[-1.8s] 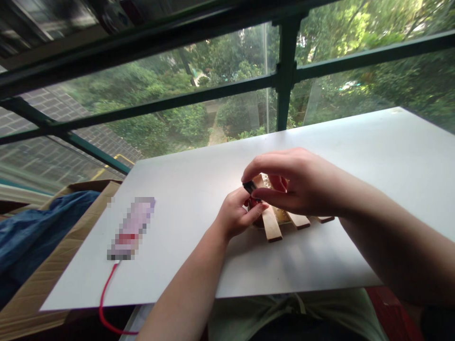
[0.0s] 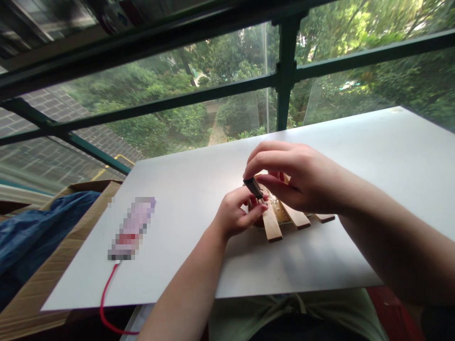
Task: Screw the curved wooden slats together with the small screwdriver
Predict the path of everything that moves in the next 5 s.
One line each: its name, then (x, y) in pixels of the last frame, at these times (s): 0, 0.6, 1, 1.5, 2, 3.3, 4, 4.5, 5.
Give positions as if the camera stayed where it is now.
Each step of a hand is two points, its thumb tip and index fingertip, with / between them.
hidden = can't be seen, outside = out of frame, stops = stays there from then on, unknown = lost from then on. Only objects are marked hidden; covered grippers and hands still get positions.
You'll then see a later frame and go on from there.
left hand: (265, 206)/(265, 200) (263, 205)/(265, 202) (263, 205)/(264, 203) (263, 203)/(258, 202) (264, 204)/(256, 205) (259, 203)/(260, 205) (256, 205)/(259, 205) (253, 204)/(259, 206) (256, 204)/(263, 204)
right hand: (266, 181)/(252, 183) (261, 186)/(254, 188) (261, 187)/(255, 188) (261, 187)/(255, 188) (262, 187)/(255, 187) (258, 192)/(252, 188) (255, 197)/(259, 188) (255, 194)/(264, 183) (261, 188)/(255, 189)

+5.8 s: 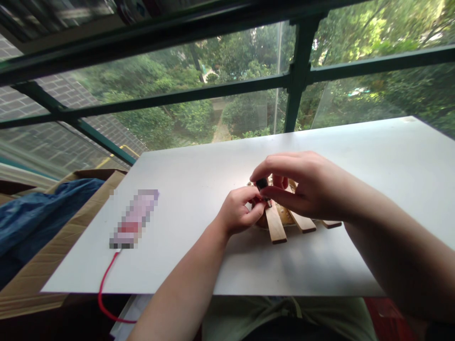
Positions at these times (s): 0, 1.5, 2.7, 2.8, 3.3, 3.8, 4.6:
right hand: (268, 191)/(257, 185) (270, 192)/(249, 190) (267, 193)/(248, 190) (268, 192)/(244, 188) (266, 195)/(250, 190) (272, 189)/(253, 181) (265, 193)/(278, 184)

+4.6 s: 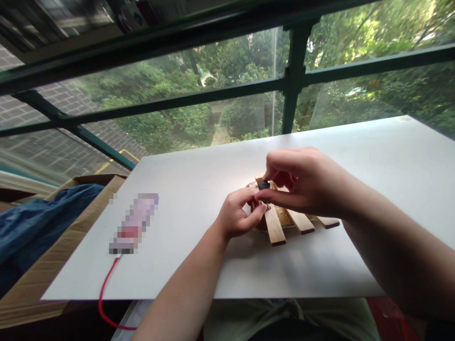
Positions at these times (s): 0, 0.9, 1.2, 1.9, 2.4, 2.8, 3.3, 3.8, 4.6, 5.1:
small black screwdriver: (264, 188) (262, 188) (260, 189) (261, 192) (264, 188) (261, 186) (260, 191) (263, 187) (263, 179) (260, 178)
left hand: (263, 208)/(263, 206) (265, 208)/(263, 206) (266, 209)/(262, 206) (265, 209)/(267, 205) (265, 205)/(265, 202) (267, 206)/(266, 205) (266, 208)/(269, 204) (269, 207)/(270, 203) (268, 203)/(272, 199) (269, 204)/(271, 198)
right hand: (262, 196)/(275, 187) (267, 193)/(260, 188) (263, 195)/(258, 189) (267, 196)/(254, 190) (260, 194)/(268, 188) (263, 191)/(262, 183) (276, 187)/(260, 188) (302, 171)/(279, 167) (307, 226)/(298, 202) (308, 216)/(298, 201)

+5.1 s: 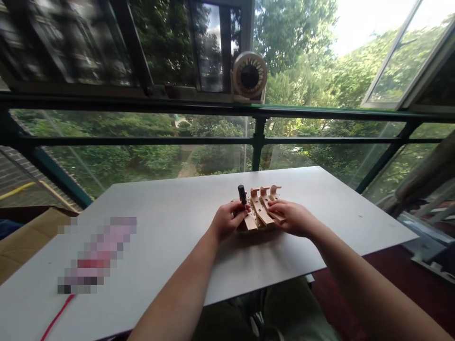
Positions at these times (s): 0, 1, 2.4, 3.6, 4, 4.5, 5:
small black screwdriver: (242, 195) (231, 195) (237, 194) stops
curved wooden slat assembly: (261, 211) (259, 202) (259, 207) stops
left hand: (249, 212)/(250, 210) (240, 209)/(241, 206) (240, 206)/(243, 206) (241, 208)/(244, 205) (240, 207)/(242, 204) (236, 206)/(235, 197) (238, 207)/(239, 201)
right hand: (274, 220)/(267, 212) (276, 191)/(271, 191) (273, 198)/(272, 199) (245, 189)/(241, 189) (241, 189)/(248, 188) (239, 191)/(241, 189) (243, 192)/(231, 192)

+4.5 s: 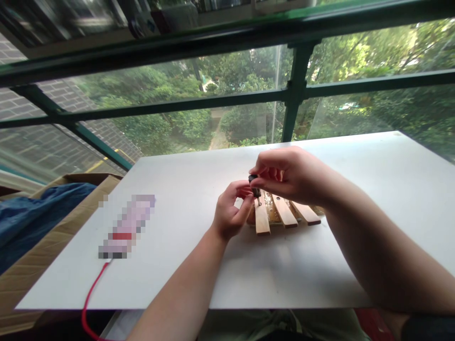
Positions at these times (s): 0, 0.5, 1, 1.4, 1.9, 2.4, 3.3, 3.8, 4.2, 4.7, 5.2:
left hand: (253, 199)/(252, 185) (255, 202)/(257, 192) (255, 199)/(261, 190) (255, 199)/(260, 190) (257, 200)/(260, 190) (259, 204)/(255, 193) (258, 205)/(259, 194) (259, 201)/(258, 192) (257, 201)/(257, 195) (256, 202)/(257, 193) (259, 203)/(259, 200)
right hand: (255, 185)/(258, 181) (261, 184)/(243, 184) (262, 183)/(248, 181) (262, 189)/(264, 184) (262, 184)/(257, 181) (262, 189)/(251, 194) (252, 191)/(266, 183) (257, 188)/(259, 185) (260, 186)/(250, 189) (254, 193)/(261, 185) (255, 189)/(245, 191)

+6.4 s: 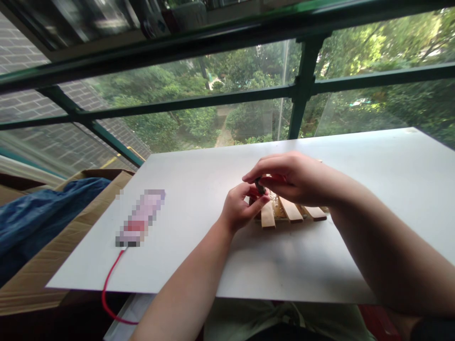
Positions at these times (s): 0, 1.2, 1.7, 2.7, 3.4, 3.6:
right hand: (262, 184)/(248, 183) (276, 183)/(254, 182) (270, 184)/(257, 184) (274, 190)/(259, 188) (263, 188)/(265, 182) (260, 188)/(269, 181)

